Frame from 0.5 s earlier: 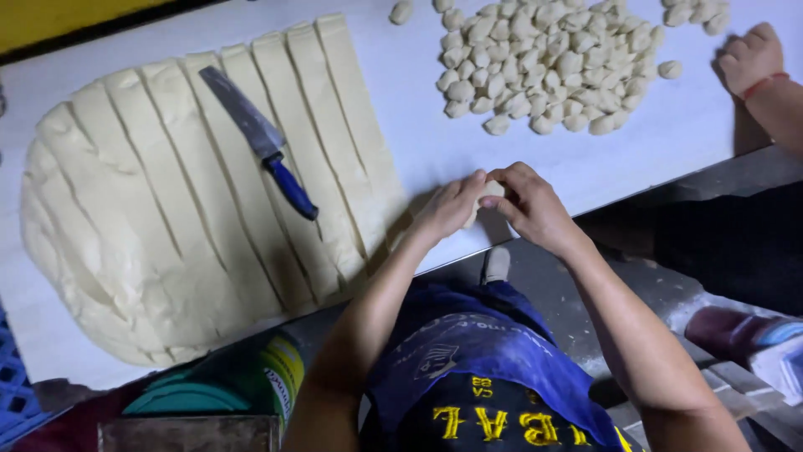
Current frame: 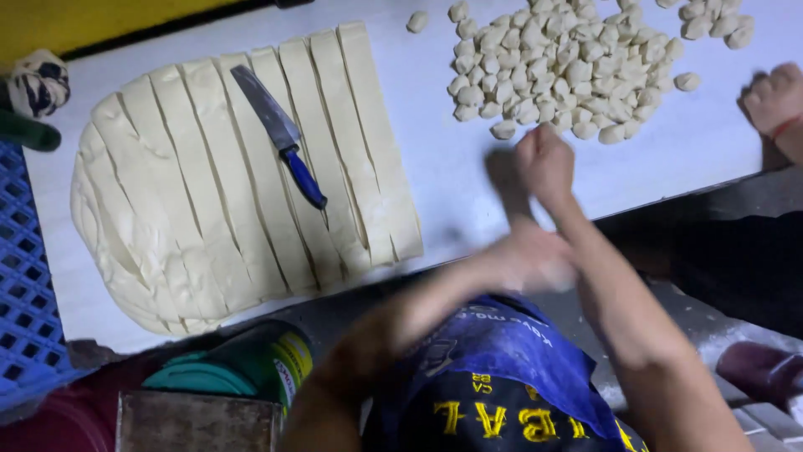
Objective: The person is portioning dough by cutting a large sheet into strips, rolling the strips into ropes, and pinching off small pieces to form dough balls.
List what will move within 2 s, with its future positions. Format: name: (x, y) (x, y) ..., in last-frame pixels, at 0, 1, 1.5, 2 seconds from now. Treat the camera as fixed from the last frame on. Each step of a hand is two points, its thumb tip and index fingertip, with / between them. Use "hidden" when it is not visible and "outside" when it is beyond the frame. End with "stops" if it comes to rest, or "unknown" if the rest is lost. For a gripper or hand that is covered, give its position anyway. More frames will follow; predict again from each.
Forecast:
short rope of dough: (489, 203) (508, 219) (461, 217) (489, 211)
left hand: (537, 218)/(536, 228) (513, 195)/(515, 221) (453, 180)/(481, 201) (481, 189)/(492, 209)
right hand: (530, 134)/(534, 142) (529, 176)/(516, 193) (510, 249)/(510, 236) (479, 222)/(486, 193)

